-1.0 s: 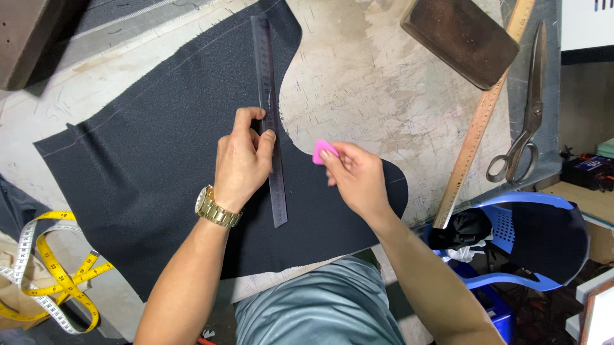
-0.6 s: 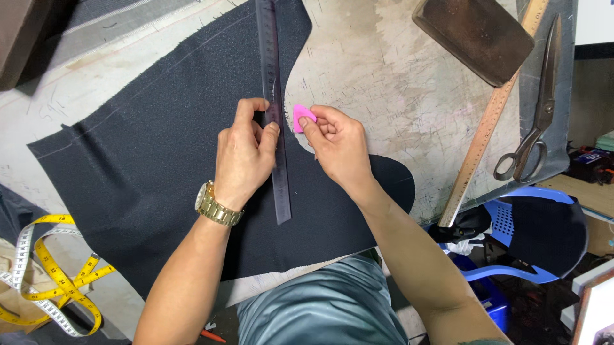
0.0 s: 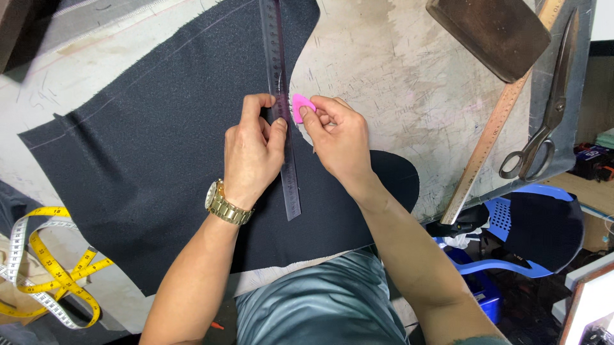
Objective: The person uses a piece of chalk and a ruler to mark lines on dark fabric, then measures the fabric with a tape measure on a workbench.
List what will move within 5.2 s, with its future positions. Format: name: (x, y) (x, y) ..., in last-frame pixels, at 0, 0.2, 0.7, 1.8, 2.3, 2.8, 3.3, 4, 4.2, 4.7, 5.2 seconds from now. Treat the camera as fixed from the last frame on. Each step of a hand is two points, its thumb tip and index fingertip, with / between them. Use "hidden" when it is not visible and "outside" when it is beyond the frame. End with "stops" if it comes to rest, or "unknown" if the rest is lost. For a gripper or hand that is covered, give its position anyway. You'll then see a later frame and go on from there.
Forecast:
clear dark-tinted plastic ruler: (280, 103) (280, 104) (280, 105) (279, 114) (283, 124) (279, 122) (283, 134) (283, 133) (283, 138) (287, 141) (293, 151)
pink triangular tailor's chalk: (302, 107) (300, 104) (296, 104) (295, 109) (316, 120) (295, 118) (315, 125) (295, 125) (311, 128) (300, 132) (308, 136)
left hand: (276, 123)/(272, 103) (275, 122)/(272, 103) (277, 122)/(273, 103) (280, 130)/(272, 113) (283, 143)/(275, 128) (283, 141)/(274, 127) (288, 150)/(278, 137) (289, 149)/(278, 137) (291, 152)/(280, 141) (294, 153)/(283, 145) (302, 158)/(289, 155)
right hand: (306, 111)/(308, 102) (303, 107)/(305, 98) (300, 107)/(301, 101) (299, 111)/(301, 103) (317, 123)/(317, 112) (298, 119)/(298, 110) (315, 129)/(313, 120) (300, 127)/(299, 123) (311, 130)/(306, 124) (304, 133)/(302, 131) (312, 136)/(307, 132)

